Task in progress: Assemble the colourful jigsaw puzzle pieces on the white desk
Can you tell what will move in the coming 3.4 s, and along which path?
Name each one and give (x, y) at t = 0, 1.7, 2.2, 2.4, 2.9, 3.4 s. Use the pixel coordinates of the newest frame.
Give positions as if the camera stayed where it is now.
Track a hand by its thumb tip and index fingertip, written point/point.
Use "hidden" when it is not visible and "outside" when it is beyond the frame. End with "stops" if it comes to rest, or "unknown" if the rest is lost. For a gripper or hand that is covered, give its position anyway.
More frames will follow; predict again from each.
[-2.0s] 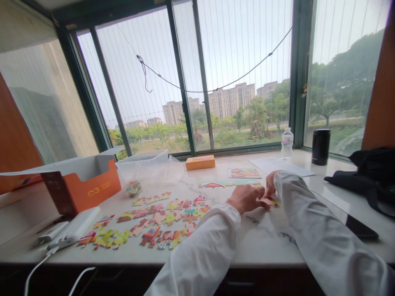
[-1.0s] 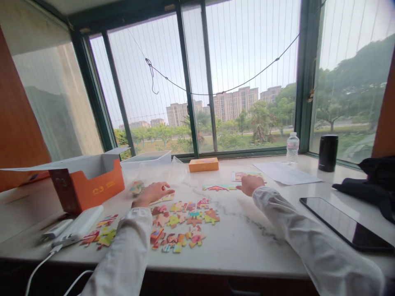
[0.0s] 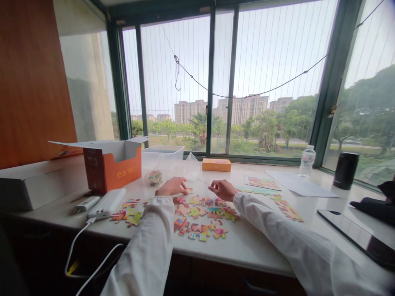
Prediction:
yellow-green corner jigsaw piece: (188, 191) (304, 220) stops
left hand: (186, 194)/(188, 183) (257, 185)/(252, 187) (302, 227)/(295, 218) (306, 230)/(300, 222) (306, 229)/(300, 223) (305, 228)/(293, 221)
right hand: (209, 188)/(212, 190) (295, 206)/(300, 202) (300, 220)/(303, 219) (298, 219)/(303, 217) (289, 206)/(298, 209) (299, 217)/(305, 215)

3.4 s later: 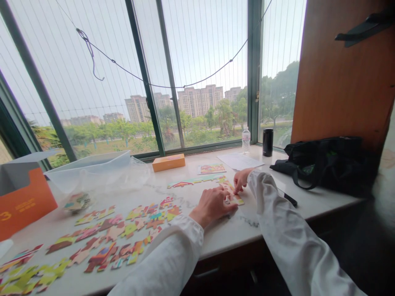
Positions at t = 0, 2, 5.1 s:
left hand: (236, 206)/(230, 202) (237, 208)/(227, 204) (113, 212)/(112, 205)
right hand: (236, 196)/(240, 193) (221, 174)/(224, 173) (123, 208)/(134, 207)

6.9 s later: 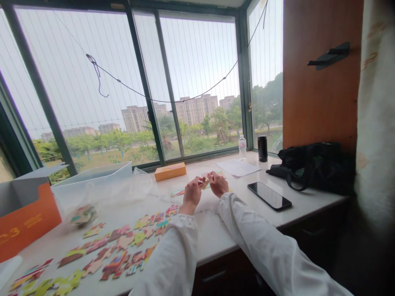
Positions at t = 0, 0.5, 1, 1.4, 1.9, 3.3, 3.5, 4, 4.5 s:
green and brown jigsaw piece: (206, 182) (204, 181) (209, 179) (234, 202) (229, 205) stops
left hand: (202, 184)/(203, 181) (205, 184)/(201, 178) (210, 185)/(208, 179) (235, 210)/(233, 201) (229, 214)/(228, 202) (227, 214)/(227, 204) (227, 214)/(227, 205) (228, 213)/(228, 206) (228, 209)/(228, 204)
right hand: (209, 174)/(208, 178) (207, 175)/(207, 178) (211, 175)/(213, 179) (236, 202)/(236, 197) (233, 201)/(232, 198) (234, 206)/(233, 205) stops

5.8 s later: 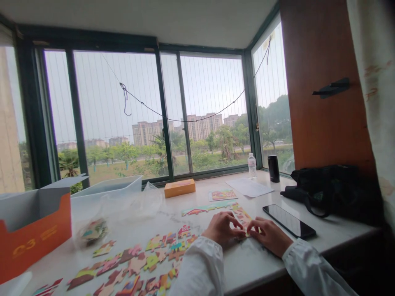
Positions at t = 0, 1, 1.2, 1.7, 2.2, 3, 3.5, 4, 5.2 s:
yellow-green and pink jigsaw piece: (104, 248) (104, 248) (104, 248) (104, 248) (104, 248) (104, 248) (104, 248) hidden (146, 219)
left hand: (246, 236)/(244, 228) (246, 236)/(243, 227) (247, 236)/(243, 228) (246, 236)/(243, 228) (246, 236)/(243, 227) (245, 235)/(242, 231) (201, 226)/(201, 225) (104, 250)/(101, 249) (142, 222)/(146, 219)
right hand: (249, 231)/(248, 234) (248, 234)/(248, 237) (248, 234)/(248, 237) (248, 234)/(248, 237) (248, 234)/(248, 236) (248, 233)/(247, 235) (251, 233)/(250, 235) (251, 233)/(251, 234) (206, 234)/(207, 232)

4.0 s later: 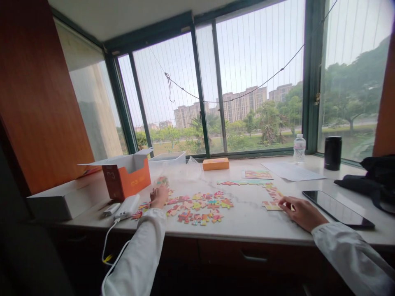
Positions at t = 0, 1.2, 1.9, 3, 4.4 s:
yellow-green and pink jigsaw piece: hidden (191, 178) (256, 202) (260, 206) (262, 208)
left hand: (168, 192)/(167, 191) (188, 179)/(191, 179) (254, 197)/(252, 200) (259, 203)/(258, 201) (264, 210)/(258, 208)
right hand: (280, 206)/(280, 207) (235, 196)/(236, 195) (257, 195)/(260, 197) (260, 201)/(260, 199) (259, 187)/(265, 197)

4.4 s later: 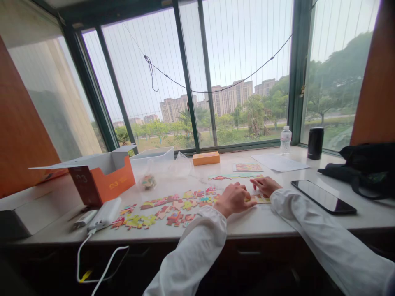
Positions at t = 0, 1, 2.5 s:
left hand: (257, 205)/(251, 202) (249, 198)/(247, 194) (124, 222)/(129, 219)
right hand: (250, 180)/(256, 190) (251, 184)/(257, 191) (136, 216)/(139, 210)

